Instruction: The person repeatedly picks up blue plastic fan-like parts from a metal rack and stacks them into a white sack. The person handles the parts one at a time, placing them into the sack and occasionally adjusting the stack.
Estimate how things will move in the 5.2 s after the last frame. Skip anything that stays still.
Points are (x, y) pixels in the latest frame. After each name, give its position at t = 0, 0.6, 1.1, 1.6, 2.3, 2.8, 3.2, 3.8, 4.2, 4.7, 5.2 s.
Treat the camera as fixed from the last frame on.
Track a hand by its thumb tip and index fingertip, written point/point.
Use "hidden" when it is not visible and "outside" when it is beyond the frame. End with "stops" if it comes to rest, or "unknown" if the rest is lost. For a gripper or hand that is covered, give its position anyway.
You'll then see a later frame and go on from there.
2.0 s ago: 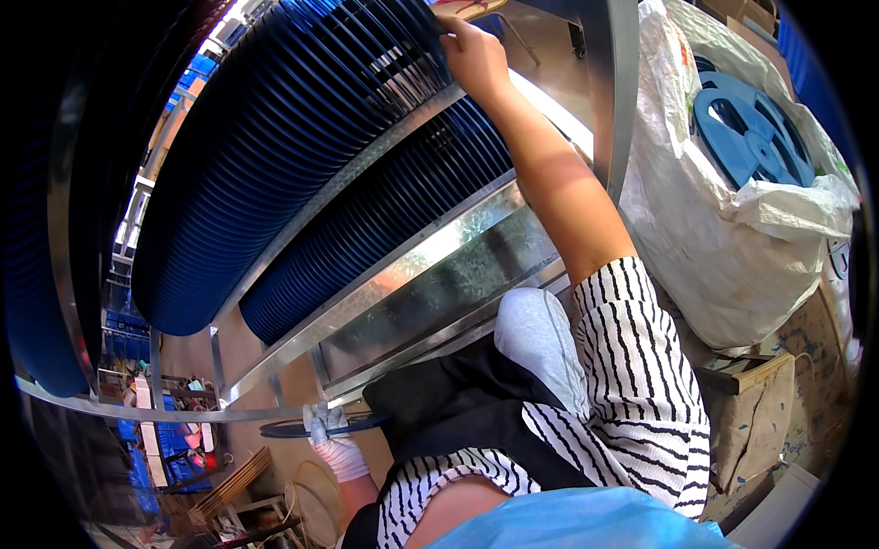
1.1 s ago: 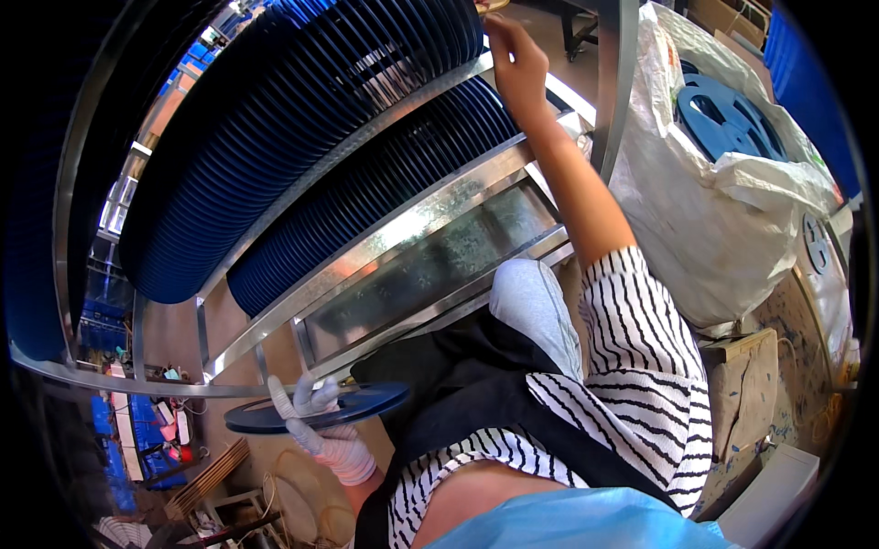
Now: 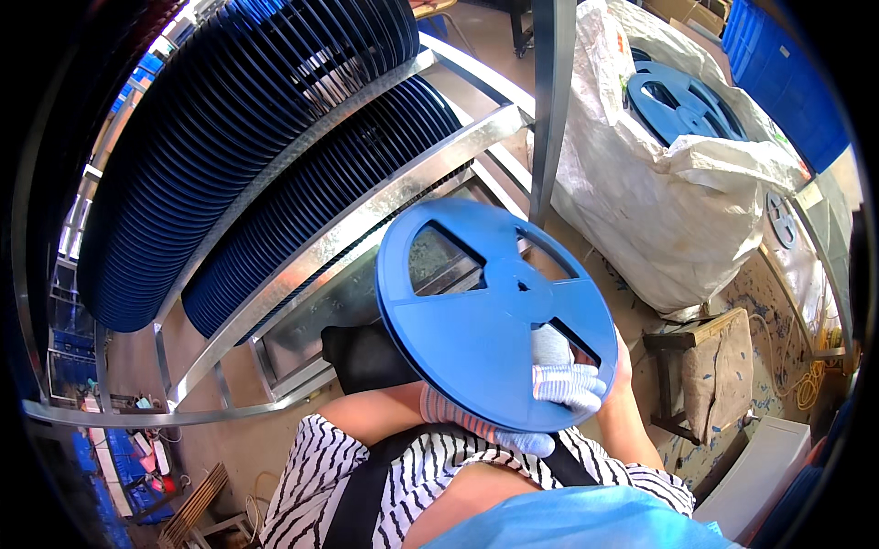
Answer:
blue plastic reel with three cutouts: (501, 309) (612, 185) (430, 119) (262, 145) (212, 217) (210, 202) (206, 207) (203, 221) (203, 222) (202, 225) (219, 192)
blue plastic reel with three cutouts: (407, 25) (407, 25) (407, 25) (407, 25) outside outside outside outside outside outside outside
left hand: (546, 459)/(600, 392) (450, 305)/(467, 299) (430, 191)/(364, 100) (282, 191)/(205, 163) (271, 216)/(237, 192) (264, 209)/(228, 186) (263, 205)/(222, 183) (263, 201)/(216, 182) (265, 200)/(215, 183) (266, 197)/(211, 182) (278, 181)/(217, 155)
right hand: (610, 322)/(594, 315) (702, 306)/(701, 286) (629, 188)/(621, 145) (454, 43)/(443, 25) (391, 29)/(406, 28) (396, 16)/(413, 23) (419, 24)/(435, 28) (410, 17)/(426, 17) (401, 5)/(420, 11) (384, 3)/outside (385, 99)/(364, 72)

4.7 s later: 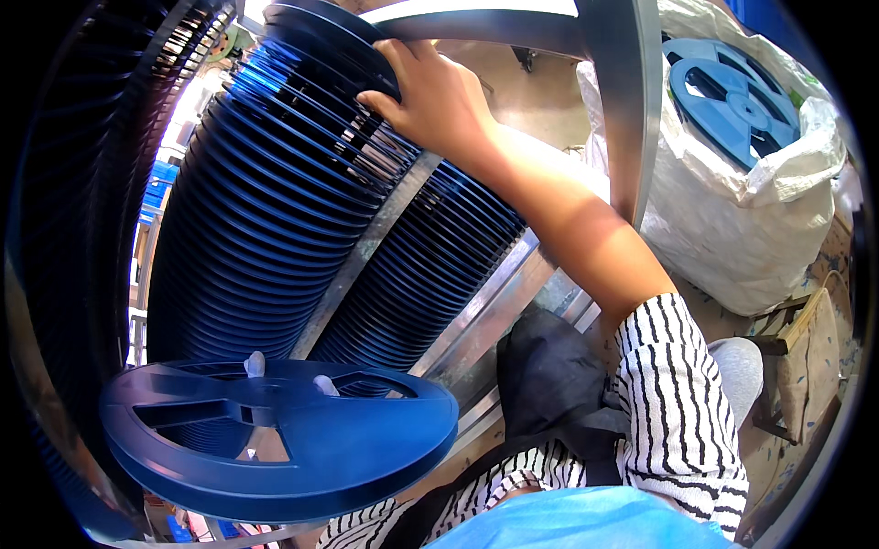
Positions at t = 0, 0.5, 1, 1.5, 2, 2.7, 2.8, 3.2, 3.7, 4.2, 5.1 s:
blue plastic reel with three cutouts: (275, 425) (279, 393) (479, 174) (570, 111) (530, 86) (381, 70) (371, 63) (345, 53) (328, 46) (345, 62) (347, 65)
blue plastic reel with three cutouts: (336, 41) (326, 75) stops
left hand: (330, 369)/(265, 384) (337, 356)/(259, 360) (471, 228)/(383, 145) (466, 167)/(404, 79) (376, 150)/(351, 103) (372, 153)/(344, 115) (370, 155)/(341, 117) (368, 152)/(337, 124) (368, 155)/(341, 113) (375, 161)/(348, 117) (372, 141)/(352, 97)
right hand: (370, 93)/(384, 49) (433, 284)/(388, 236) (758, 282)/(698, 224) (776, 282)/(780, 219) (716, 204)/(746, 152) (455, 110)/(450, 70) (434, 94)/(429, 61) (388, 77)/(395, 48) (340, 85)/(345, 57) (376, 106)/(369, 100) (391, 100)/(376, 89)

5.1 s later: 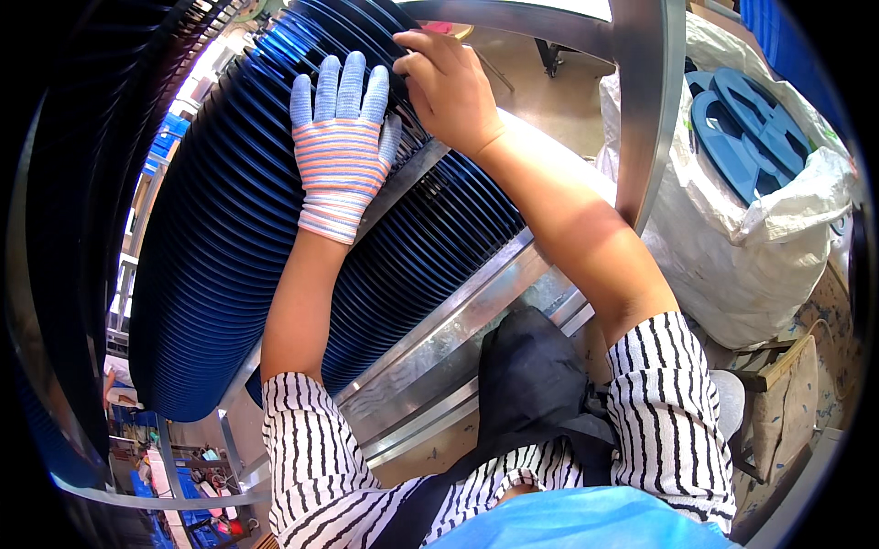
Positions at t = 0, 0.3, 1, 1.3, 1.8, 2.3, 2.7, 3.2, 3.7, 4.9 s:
blue plastic reel with three cutouts: (378, 38) (378, 31) (380, 43) (417, 66) (484, 109) (488, 223) (441, 291) (537, 107) (540, 33) (396, 46)
left hand: (389, 115)/(378, 70) (393, 105)/(378, 72) (399, 91)/(384, 53) (401, 91)/(384, 57) (403, 88)/(391, 51) (407, 76)/(396, 50) (390, 81)/(385, 43) (390, 87)/(382, 52) (383, 89)/(372, 75) (387, 82)/(381, 53)
right hand: (414, 79)/(402, 66) (416, 74)/(406, 62) (436, 66)/(441, 58) (526, 139)/(531, 128) (777, 347)/(690, 152) (656, 491)/(695, 388) (586, 445)/(595, 438) (685, 307)/(677, 303) (701, 241)/(714, 238) (493, 92)/(430, 88)

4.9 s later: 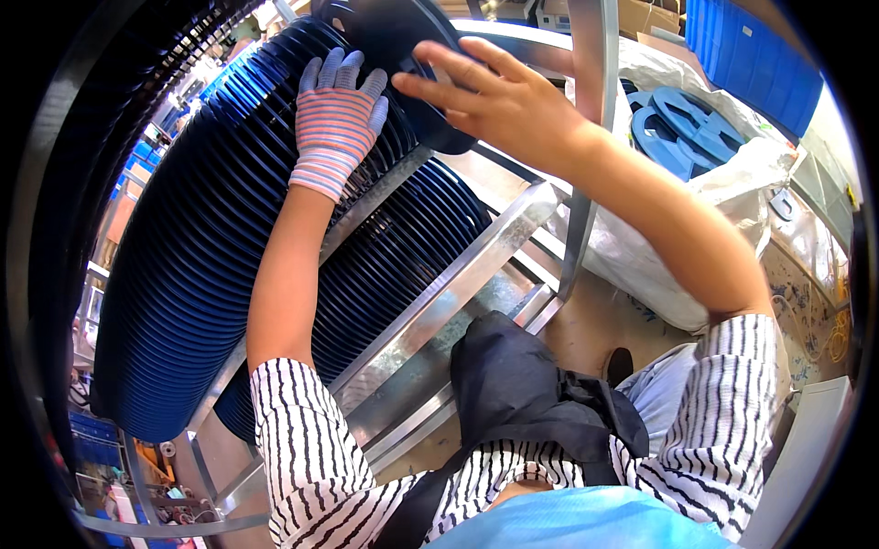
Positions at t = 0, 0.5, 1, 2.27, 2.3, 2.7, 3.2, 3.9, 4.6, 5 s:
blue plastic reel with three cutouts: (405, 62) (403, 56) (426, 35) (394, 55) (393, 56) (394, 63) (403, 73) (399, 60) stops
left hand: (379, 97)/(377, 72) (372, 104)/(370, 76) (367, 106)/(363, 79) (340, 131)/(327, 95) (340, 132)/(326, 96) (338, 134)/(327, 99) (341, 181)/(329, 141) (367, 195)/(361, 149) (438, 232)/(442, 187) (428, 270)/(434, 232)
right hand: (476, 104)/(428, 98) (440, 66)/(424, 55) (442, 69)/(430, 55) (397, 97)/(393, 80) (396, 99)/(393, 82) (392, 100)/(392, 76) (406, 100)/(403, 74) (405, 109)/(418, 54) (416, 116)/(413, 74) (403, 118)/(399, 106)

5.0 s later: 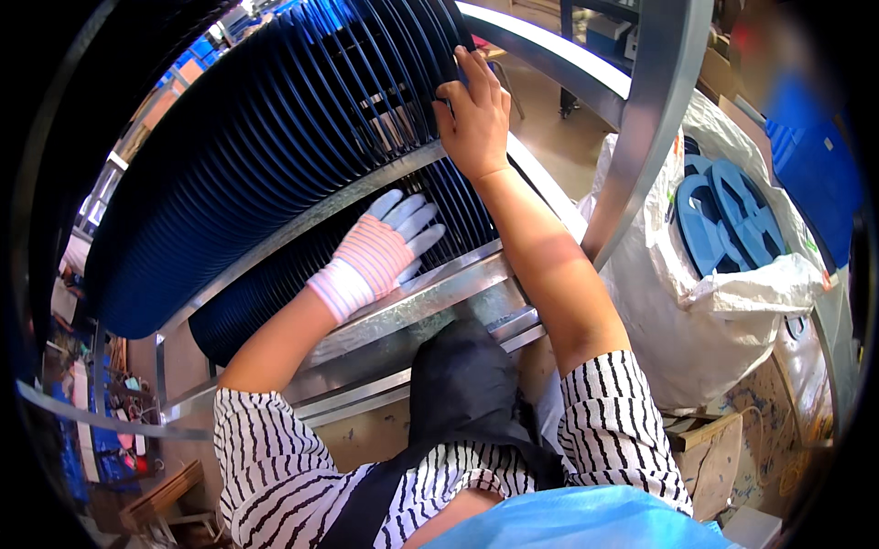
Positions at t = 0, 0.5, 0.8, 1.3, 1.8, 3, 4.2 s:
left hand: (419, 262)/(438, 227) (375, 294)/(372, 292) (369, 296)/(365, 297) (374, 295)/(363, 295) (369, 295)/(364, 287) (438, 365)/(443, 343) (462, 381)/(470, 361)
right hand: (443, 104)/(443, 91) (433, 101)/(431, 96) (415, 109)/(414, 100) (417, 105)/(420, 86) (419, 101)/(416, 93) (446, 75)/(446, 67) (430, 72)/(427, 65)

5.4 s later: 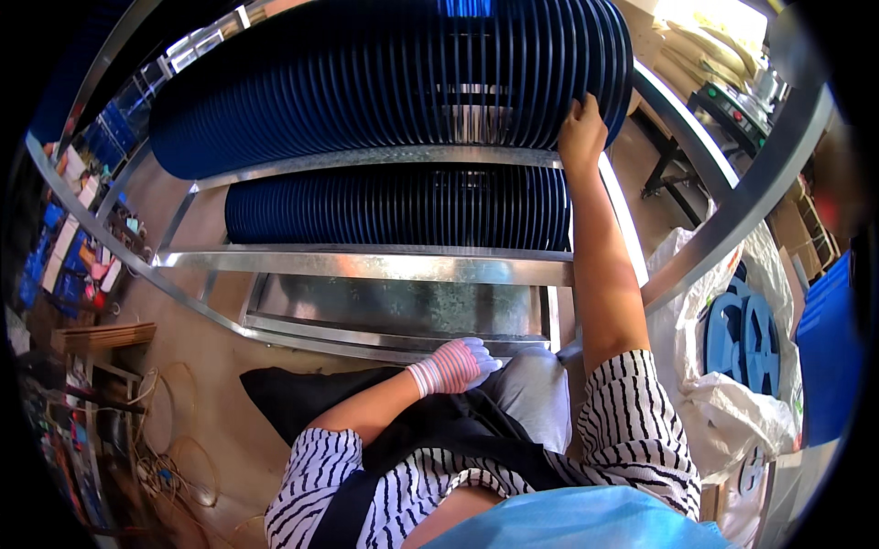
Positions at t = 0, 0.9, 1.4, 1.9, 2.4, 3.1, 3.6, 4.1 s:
blue plastic reel with three cutouts: (611, 75) (598, 54) (618, 82) (538, 75) (176, 177) (108, 338) hidden hidden
blue plastic reel with three cutouts: (592, 74) (577, 58) (587, 90) (498, 99) (175, 214) (106, 369) hidden hidden
left hand: (483, 374)/(494, 365) (453, 379)/(457, 369) (407, 376)/(408, 368) (375, 372)/(380, 365) (360, 385)/(362, 370) (154, 388)/(151, 391) (49, 387)/(56, 362) unknown
right hand: (576, 99)/(581, 94) (591, 116)/(600, 113) (647, 145)/(660, 142) (584, 256)/(612, 233) (152, 246)/(167, 202) (86, 335)/(85, 321) unknown

